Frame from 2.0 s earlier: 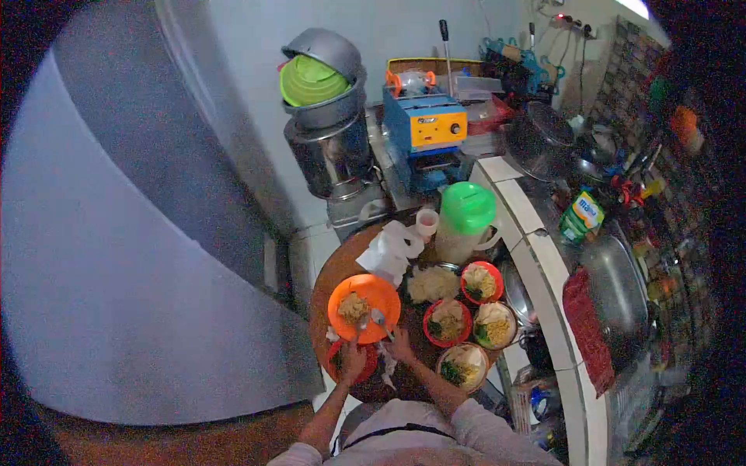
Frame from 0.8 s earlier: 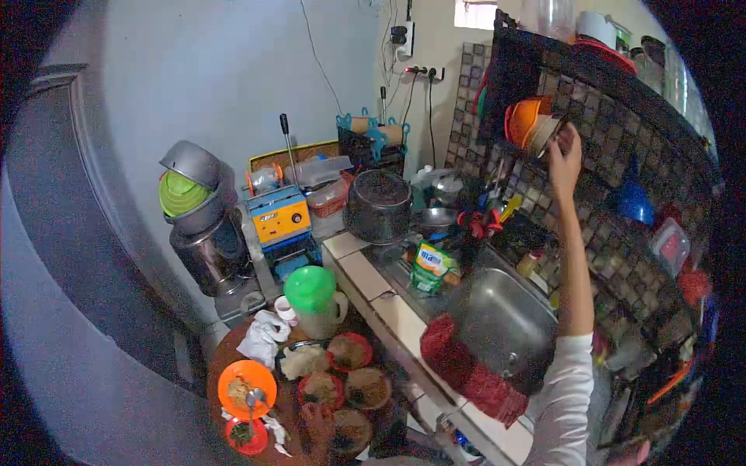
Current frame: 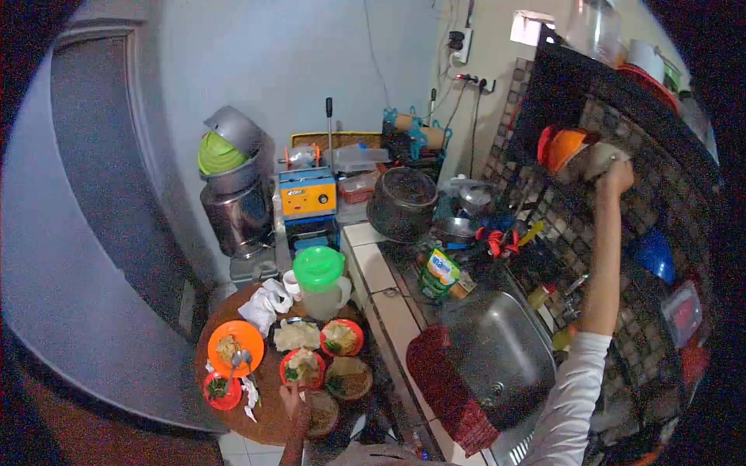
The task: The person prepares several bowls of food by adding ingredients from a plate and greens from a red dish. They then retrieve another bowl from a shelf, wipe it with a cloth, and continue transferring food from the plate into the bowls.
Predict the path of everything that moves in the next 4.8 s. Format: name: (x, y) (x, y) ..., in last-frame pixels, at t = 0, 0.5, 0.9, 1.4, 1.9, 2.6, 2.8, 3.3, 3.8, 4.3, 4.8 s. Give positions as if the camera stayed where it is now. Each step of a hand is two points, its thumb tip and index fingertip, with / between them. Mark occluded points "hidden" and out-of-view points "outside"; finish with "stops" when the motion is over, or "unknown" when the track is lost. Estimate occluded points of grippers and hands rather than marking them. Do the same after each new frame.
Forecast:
beige bowl with brown rim: (605, 162) (592, 198) (263, 363) (194, 434) (194, 437) (201, 431) (204, 430) (206, 434) (203, 424) (212, 434) (206, 434)
long crumpled white tissue: (251, 396) (251, 396) (251, 396) (251, 396) (249, 392) (252, 399) (234, 410) (191, 416) (212, 450) (231, 446) (249, 414)
left hand: (299, 387)/(294, 383) (290, 402)/(285, 394) (227, 398)/(253, 404) (183, 441)/(187, 438) (184, 445)/(184, 443) (190, 437)/(188, 434) (186, 433)/(193, 434) (180, 429)/(196, 427) (181, 432)/(193, 427) (191, 434)/(196, 434) (191, 433)/(191, 435)
right hand: (619, 155)/(614, 150) (602, 231)/(619, 225) (287, 396)/(289, 389) (232, 416)/(230, 412) (248, 392)/(253, 384) (254, 398)/(258, 396) (236, 406)/(241, 405) (194, 418)/(187, 414) (198, 443)/(192, 436) (228, 445)/(226, 439) (250, 417)/(243, 402)

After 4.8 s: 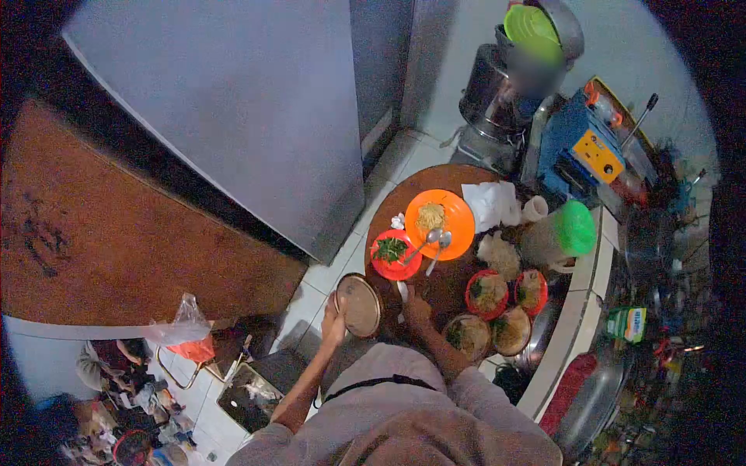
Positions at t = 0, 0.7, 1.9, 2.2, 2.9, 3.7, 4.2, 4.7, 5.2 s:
beige bowl with brown rim: (358, 305) (390, 310) (405, 322) (404, 324) (394, 317) (389, 306) stops
long crumpled white tissue: (403, 297) (395, 231) (451, 280) (443, 275) (444, 287) stops
metal spoon: (439, 248) (439, 248) (439, 248) (439, 248) (458, 261) (430, 303) (429, 295) (447, 295) (433, 297)
left hand: (344, 299)/(332, 291) (381, 303)/(378, 289) (393, 309)/(397, 305) (393, 306)/(399, 305) (374, 297)/(389, 303) (374, 295)/(373, 293) stops
right hand: (405, 303)/(411, 283) (395, 217)/(403, 209) (449, 291)/(456, 275) (445, 282)/(456, 271) (454, 285)/(457, 279) (439, 324)/(441, 325) (440, 316)/(435, 319) (448, 316)/(451, 314) (445, 319)/(445, 323)

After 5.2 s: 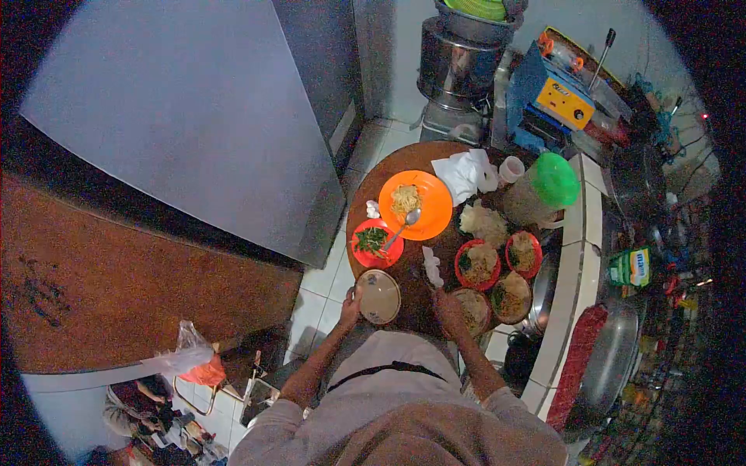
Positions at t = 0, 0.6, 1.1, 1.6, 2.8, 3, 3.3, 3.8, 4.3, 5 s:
beige bowl with brown rim: (378, 297) (377, 296) (376, 297) (374, 297) (355, 320) stops
long crumpled white tissue: (432, 267) (432, 267) (432, 267) (432, 267) (419, 255) (418, 252) (416, 256) (414, 270) (408, 273) (391, 282)
metal spoon: (421, 278) (412, 285) (396, 259) (389, 249) stops
left hand: (358, 290)/(360, 287) (358, 287)/(356, 285) (354, 288)/(360, 287) (350, 290)/(356, 291) (333, 315)/(346, 314) (334, 319)/(343, 317) (334, 320)/(337, 316) (333, 317)/(337, 314) (331, 321)/(340, 318) (335, 319)/(338, 312)
right hand: (437, 299)/(439, 302) (425, 299)/(424, 302) (410, 277)/(405, 279) (401, 269)/(403, 266) (422, 258)/(421, 255) (423, 255)/(422, 253) (419, 262)/(418, 259) (417, 265)/(416, 264) (411, 268)/(410, 267) (403, 271)/(401, 267)

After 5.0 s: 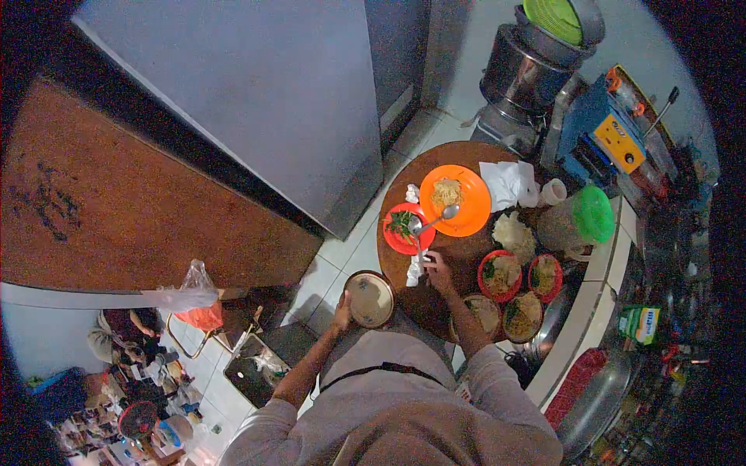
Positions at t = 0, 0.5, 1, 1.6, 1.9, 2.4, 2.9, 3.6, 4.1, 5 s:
beige bowl with brown rim: (368, 298) (369, 299) (366, 301) (336, 327) (350, 358) (309, 393) (277, 374) (401, 300) (410, 292) (433, 282)
long crumpled white tissue: (415, 270) (415, 270) (415, 270) (404, 273) (362, 336) (267, 394) hidden hidden hidden hidden
metal spoon: (417, 239) (417, 239) (417, 239) (417, 239) (417, 239) (417, 239) (417, 239) (417, 239) (419, 239) (433, 263)
left hand: (349, 293)/(353, 287) (347, 293)/(353, 291) (345, 296)/(351, 295) (335, 333)/(327, 326) (337, 367)/(343, 359) (301, 398)/(310, 390) (272, 374)/(280, 370) (384, 292)/(388, 281) (396, 276)/(399, 273) (419, 272)/(424, 278)
right hand: (429, 262)/(427, 258) (413, 272)/(418, 259) (417, 265)/(415, 261) (410, 271)/(409, 269) (369, 330)/(365, 329) (269, 389)/(265, 386) (301, 340)/(299, 337) (443, 287)/(445, 279) (428, 253)/(431, 253) (444, 288)/(438, 291)

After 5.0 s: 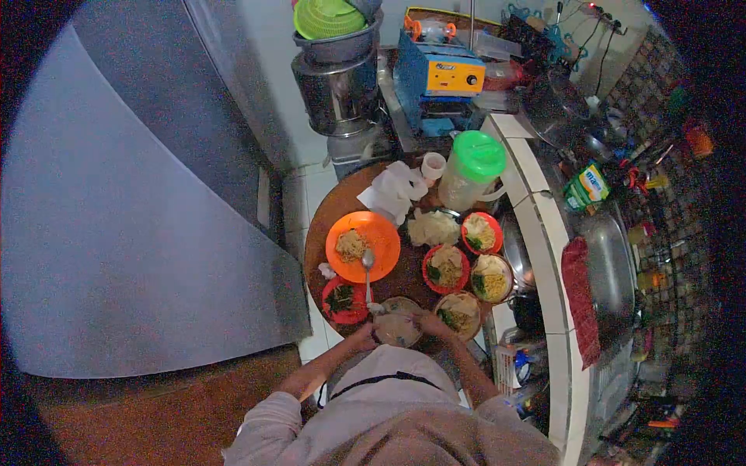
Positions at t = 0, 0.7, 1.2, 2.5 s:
metal spoon: (386, 311) (376, 303) (392, 280) (367, 253)
metal spoon: (367, 269) (367, 270) (362, 269) (341, 256)
left hand: (382, 323)/(391, 323) (358, 300)/(365, 304) (359, 288)/(363, 292) (332, 272)/(330, 274)
right hand: (412, 318)/(409, 323) (401, 312)/(403, 318) (410, 291)/(406, 298) (383, 264)/(382, 260)

